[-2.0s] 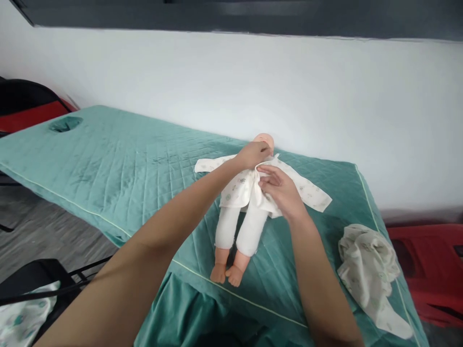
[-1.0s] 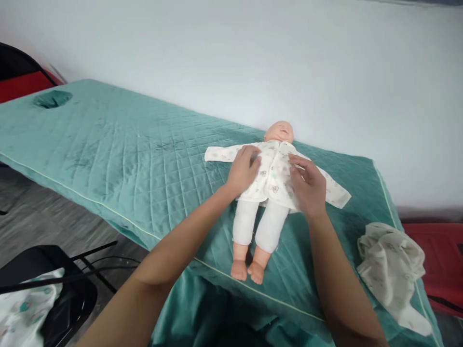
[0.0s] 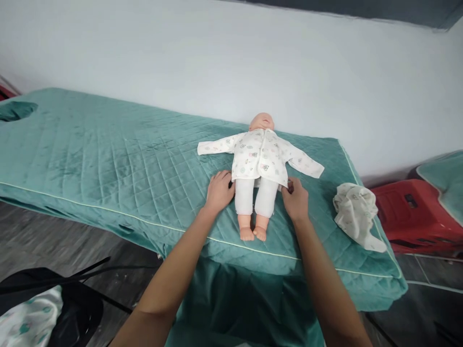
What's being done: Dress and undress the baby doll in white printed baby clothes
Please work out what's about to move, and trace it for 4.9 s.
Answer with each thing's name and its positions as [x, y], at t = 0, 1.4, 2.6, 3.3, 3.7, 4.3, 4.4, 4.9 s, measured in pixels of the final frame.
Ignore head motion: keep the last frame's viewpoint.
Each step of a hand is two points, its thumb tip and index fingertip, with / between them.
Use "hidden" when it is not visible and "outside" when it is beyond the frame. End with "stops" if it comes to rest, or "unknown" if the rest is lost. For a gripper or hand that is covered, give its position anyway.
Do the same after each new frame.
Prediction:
left hand: [234, 181]/[236, 180] [229, 182]/[231, 174] [231, 163]/[233, 168] [208, 163]/[211, 181] [221, 170]/[222, 183] [240, 167]/[238, 170] [231, 163]/[232, 166] [231, 158]/[232, 155]
right hand: [283, 186]/[283, 180] [312, 160]/[312, 158] [273, 179]/[272, 175] [313, 193]/[315, 194] [327, 209]/[330, 202] [283, 171]/[281, 170] [283, 174]/[285, 169] [288, 171]/[289, 170]

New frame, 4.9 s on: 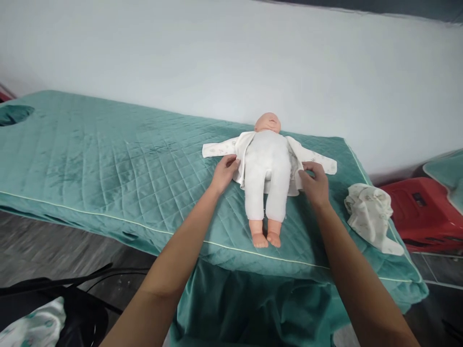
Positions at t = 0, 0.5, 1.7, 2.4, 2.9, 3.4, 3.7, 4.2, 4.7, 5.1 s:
left hand: [239, 160]/[239, 157] [245, 157]/[244, 163] [256, 145]/[260, 146] [219, 138]/[224, 135] [209, 139]/[211, 134] [211, 141]/[208, 136] [213, 148]/[205, 141] [245, 174]/[244, 163] [247, 174]/[252, 171] [247, 176]/[244, 163]
right hand: [299, 172]/[299, 171] [293, 165]/[296, 168] [299, 156]/[296, 152] [316, 155]/[312, 152] [332, 155]/[331, 148] [330, 160]/[341, 152] [303, 176]/[312, 164] [294, 181]/[297, 171] [310, 180]/[307, 169] [298, 185]/[301, 173]

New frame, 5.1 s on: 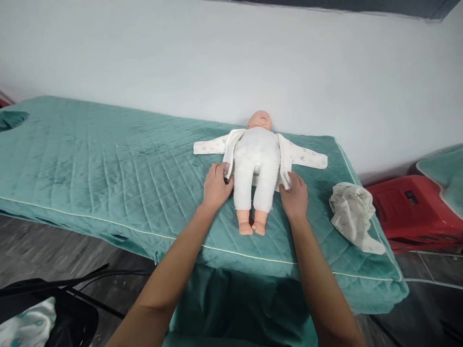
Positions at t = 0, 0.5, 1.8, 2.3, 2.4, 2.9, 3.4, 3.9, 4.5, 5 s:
white printed baby pants: [353, 214] [353, 214] [291, 180] [269, 158] [288, 138] [277, 211] [268, 206] [269, 194] [268, 219] [255, 215]
left hand: [231, 177]/[229, 164] [225, 181]/[229, 168] [305, 212]/[298, 182] unknown
right hand: [283, 185]/[287, 173] [287, 188]/[294, 179] [346, 205]/[339, 160] [346, 252]/[337, 96] unknown

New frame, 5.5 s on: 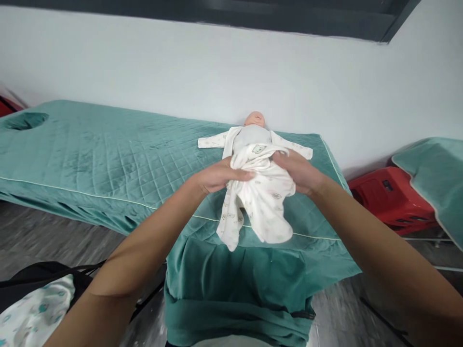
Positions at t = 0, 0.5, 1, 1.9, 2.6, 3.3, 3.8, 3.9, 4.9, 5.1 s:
white printed baby pants: [257, 189] [255, 189] [247, 211] [251, 200] [248, 187] [242, 180] [240, 179] [239, 181] [244, 179] [241, 175]
left hand: [255, 179]/[264, 167] [256, 180]/[262, 174] [258, 196]/[259, 195] [265, 185]/[269, 178] [258, 159]/[260, 156] [246, 162]/[247, 157] [240, 155]/[237, 156] [239, 153]/[236, 155] [244, 161]/[239, 162] [237, 154]/[233, 157]
right hand: [267, 156]/[253, 158] [269, 150]/[256, 152] [257, 199]/[254, 193] [274, 188]/[276, 188] [271, 169]/[272, 169] [248, 156]/[252, 158] [245, 161]/[249, 160] [241, 170]/[240, 165] [253, 152]/[247, 155] [245, 164]/[239, 159]

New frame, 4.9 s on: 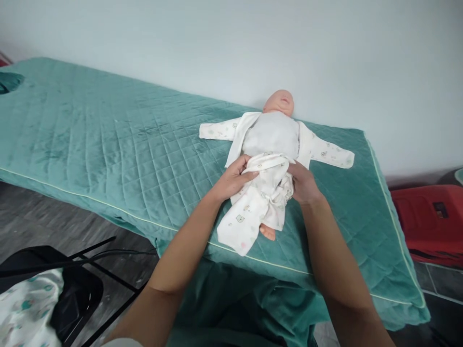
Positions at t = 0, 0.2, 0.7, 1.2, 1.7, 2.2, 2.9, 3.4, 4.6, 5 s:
white printed baby pants: [258, 198] [254, 193] [260, 194] [265, 204] [268, 223] [260, 222] [259, 217] [255, 200] [259, 195] [259, 195]
left hand: [261, 173]/[254, 170] [253, 162]/[246, 162] [258, 171]/[258, 164] [255, 176]/[259, 174] [262, 232]/[265, 221] [238, 237]/[237, 228] [234, 207]/[233, 208] [240, 171]/[243, 165] [236, 147]/[232, 144] [228, 136]/[223, 140]
right hand: [278, 161]/[265, 161] [263, 181]/[254, 167] [264, 168]/[259, 164] [255, 183]/[252, 177] [262, 191]/[255, 192] [259, 198]/[254, 196] [255, 197]/[253, 195] [257, 188]/[259, 187] [313, 157]/[315, 159] [308, 163]/[311, 160]

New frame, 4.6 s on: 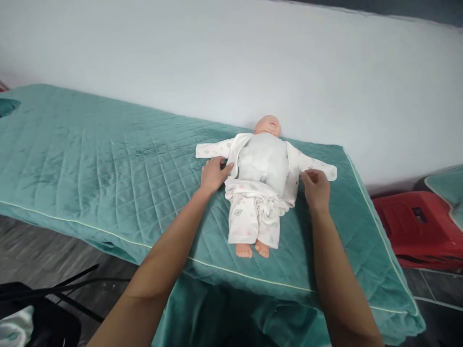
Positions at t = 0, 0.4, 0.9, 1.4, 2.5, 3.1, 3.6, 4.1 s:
left hand: [231, 166]/[227, 162] [223, 157]/[218, 160] [211, 165]/[210, 160] [246, 191]/[245, 190] [239, 166]/[233, 164] [241, 170]/[240, 169] [236, 182]/[239, 180] [237, 180]/[240, 177]
right hand: [301, 173]/[303, 174] [297, 178]/[301, 175] [320, 176]/[320, 174] [267, 196]/[271, 199] [285, 187]/[286, 182] [281, 176]/[286, 170] [283, 187]/[285, 179] [274, 193]/[280, 187]

